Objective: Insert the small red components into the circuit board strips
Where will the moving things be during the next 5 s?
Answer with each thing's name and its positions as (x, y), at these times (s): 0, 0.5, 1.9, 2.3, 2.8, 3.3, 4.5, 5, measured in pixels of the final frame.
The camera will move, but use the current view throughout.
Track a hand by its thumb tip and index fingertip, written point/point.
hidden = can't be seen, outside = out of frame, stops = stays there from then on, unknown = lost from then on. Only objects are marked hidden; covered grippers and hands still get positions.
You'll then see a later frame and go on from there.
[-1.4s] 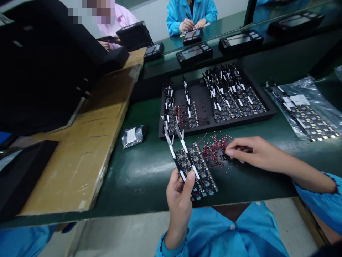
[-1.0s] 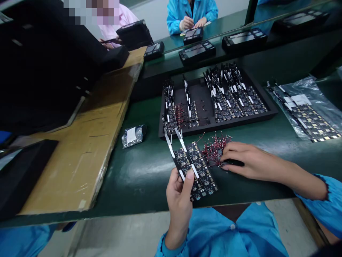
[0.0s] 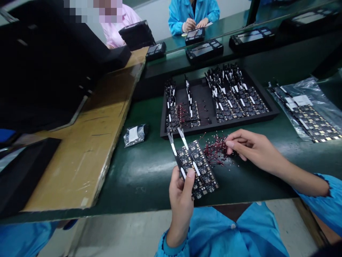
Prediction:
black circuit board strip with ribbon cables: (189, 170) (187, 166) (194, 166) (195, 166) (195, 165) (194, 165) (187, 164) (186, 164)
left hand: (191, 171)/(190, 163) (195, 173)/(187, 160) (203, 177)/(196, 167) (203, 177)/(197, 167) (204, 176)/(198, 165) (204, 175)/(198, 166) (194, 173)/(189, 164) (195, 173)/(190, 164)
right hand: (228, 143)/(227, 145) (227, 161)/(225, 163) (220, 174)/(222, 177) (220, 175)/(222, 179) (221, 177)/(221, 180) (220, 177)/(218, 175) (227, 165)/(219, 159) (226, 157)/(218, 156)

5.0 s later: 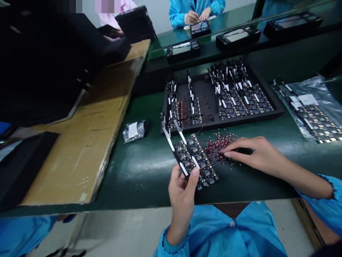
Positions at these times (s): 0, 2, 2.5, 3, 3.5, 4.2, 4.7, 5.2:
black circuit board strip with ribbon cables: (188, 161) (187, 161) (191, 161) (191, 162) (191, 161) (194, 158) (195, 159) (201, 167)
black circuit board strip with ribbon cables: (203, 158) (202, 157) (206, 158) (207, 159) (206, 159) (210, 157) (210, 158) (217, 165)
left hand: (196, 171)/(191, 162) (196, 169)/(189, 161) (200, 170)/(194, 161) (201, 171)/(195, 163) (199, 171)/(194, 163) (206, 174)/(197, 161) (207, 172)/(198, 162) (212, 181)/(203, 166)
right hand: (229, 156)/(220, 154) (226, 173)/(225, 173) (225, 178)/(225, 179) (223, 175)/(224, 177) (219, 175)/(220, 180) (222, 176)/(220, 174) (221, 179)/(220, 174) (232, 143)/(227, 134)

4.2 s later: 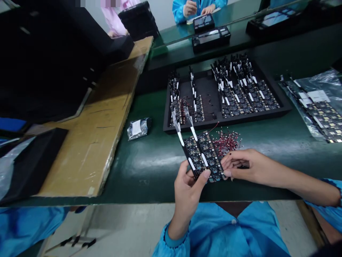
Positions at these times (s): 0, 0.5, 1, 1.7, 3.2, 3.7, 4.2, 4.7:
black circuit board strip with ribbon cables: (196, 156) (197, 157) (203, 165) (211, 190) (217, 195) (217, 193) (205, 181) hidden
black circuit board strip with ribbon cables: (212, 156) (212, 156) (219, 163) (227, 188) (238, 194) (236, 192) (223, 181) (226, 174)
left hand: (208, 172)/(199, 159) (209, 171)/(200, 160) (214, 179)/(205, 164) (201, 166)/(208, 161) (208, 165)/(213, 155) (207, 163)/(212, 154) (198, 155)/(204, 161) unknown
right hand: (224, 174)/(222, 173) (223, 178)/(222, 172) (235, 142)/(230, 132) unknown

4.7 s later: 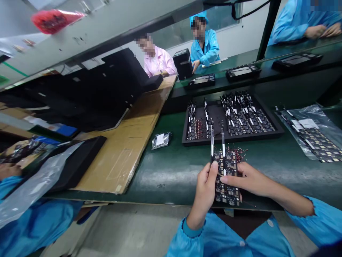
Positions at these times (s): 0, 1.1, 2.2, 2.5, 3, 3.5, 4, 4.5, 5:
black circuit board strip with ribbon cables: hidden (220, 181) (226, 191) (227, 192) (226, 191) (225, 185) (210, 182) (210, 190) (212, 191)
black circuit board strip with ribbon cables: (231, 178) (232, 181) (242, 191) (242, 192) (239, 187) (240, 184) (246, 147) (209, 126) (212, 128)
right hand: (223, 184)/(225, 184) (225, 163)/(225, 170) (226, 161)/(229, 173) (226, 162)/(227, 173) (228, 157)/(225, 167) (228, 162)/(225, 166) (244, 128)/(243, 134) (206, 104)/(206, 105) (209, 115)/(209, 113)

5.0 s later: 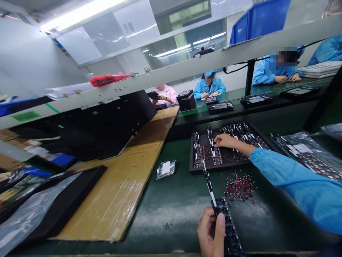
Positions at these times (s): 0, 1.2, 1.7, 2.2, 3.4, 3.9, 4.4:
black circuit board strip with ribbon cables: (228, 227) (226, 219) (227, 216) (227, 214) (236, 221) (236, 225) (236, 228)
left hand: (221, 216)/(225, 221) (218, 209)/(219, 213) unknown
right hand: (213, 142)/(212, 140) (230, 181)/(231, 182) (238, 177)/(235, 179) (240, 176)/(238, 179) (240, 198)/(240, 202) (242, 203)/(239, 205) (240, 201)/(240, 206)

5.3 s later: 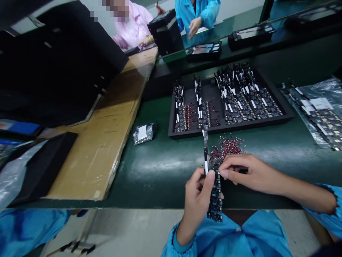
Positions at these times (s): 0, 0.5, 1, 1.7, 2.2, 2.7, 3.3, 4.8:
black circuit board strip with ribbon cables: (215, 194) (213, 199) (219, 190) (218, 188) (219, 187) (219, 184) (219, 185) (218, 187)
left hand: (212, 175)/(214, 178) (213, 177)/(215, 181) (216, 179)/(217, 175) (214, 174)/(213, 174) (212, 173)/(211, 169) (210, 172)/(207, 167) (212, 173)/(210, 169) (215, 175)/(215, 173)
right hand: (223, 180)/(219, 179) (222, 182)/(219, 183) (225, 171)/(221, 172) (224, 143)/(222, 145) (230, 142)/(229, 144) (230, 155)/(229, 157) (224, 171)/(225, 175) (222, 176)/(222, 180)

